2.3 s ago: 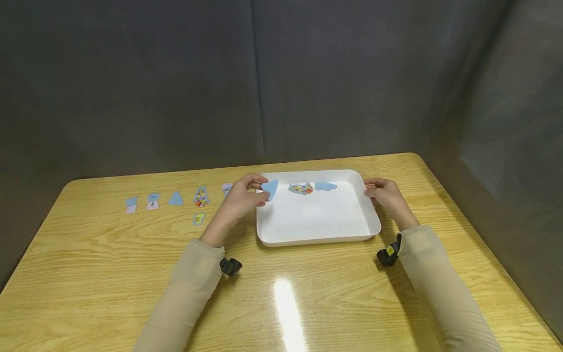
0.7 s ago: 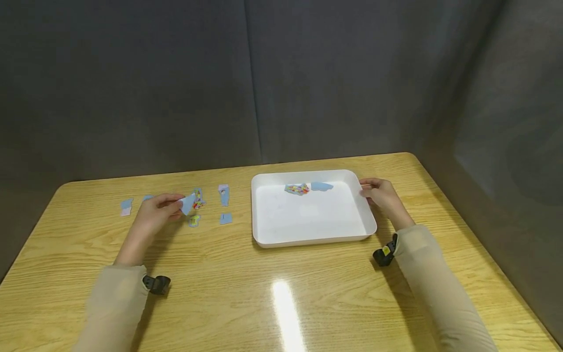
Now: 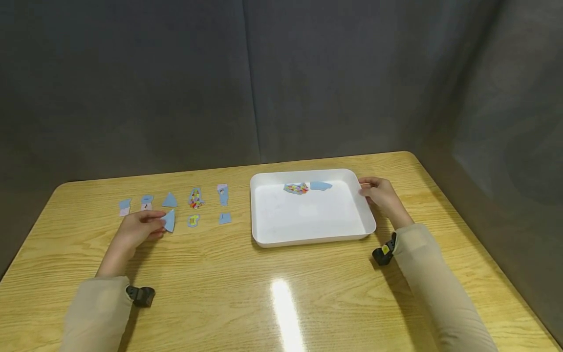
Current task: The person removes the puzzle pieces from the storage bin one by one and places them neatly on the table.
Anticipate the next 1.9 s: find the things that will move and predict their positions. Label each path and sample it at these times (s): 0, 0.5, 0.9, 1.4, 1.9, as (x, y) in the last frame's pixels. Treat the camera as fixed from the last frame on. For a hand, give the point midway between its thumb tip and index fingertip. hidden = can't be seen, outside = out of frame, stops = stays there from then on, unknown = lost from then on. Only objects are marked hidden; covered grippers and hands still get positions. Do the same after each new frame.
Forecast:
left hand: (173, 215) (170, 219) (170, 220) (173, 213) (200, 198)

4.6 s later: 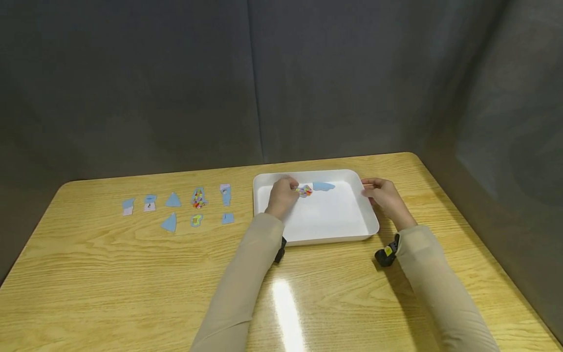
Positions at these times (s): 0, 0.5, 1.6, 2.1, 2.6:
multicolored balloon-pattern puzzle piece: (303, 191) (303, 194) (307, 189) (301, 181) (281, 182)
left hand: (298, 189) (300, 193) (304, 189) (297, 181) (277, 176)

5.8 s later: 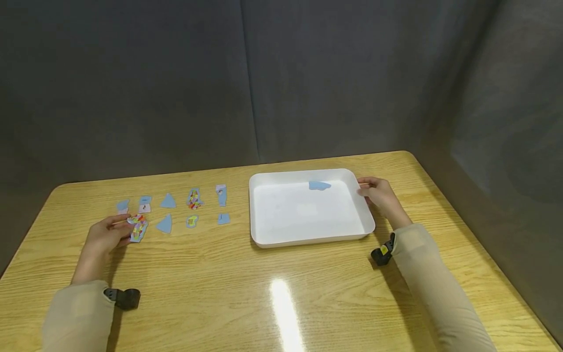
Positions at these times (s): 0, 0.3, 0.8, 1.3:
left hand: (141, 219) (142, 219) (140, 220) (173, 198)

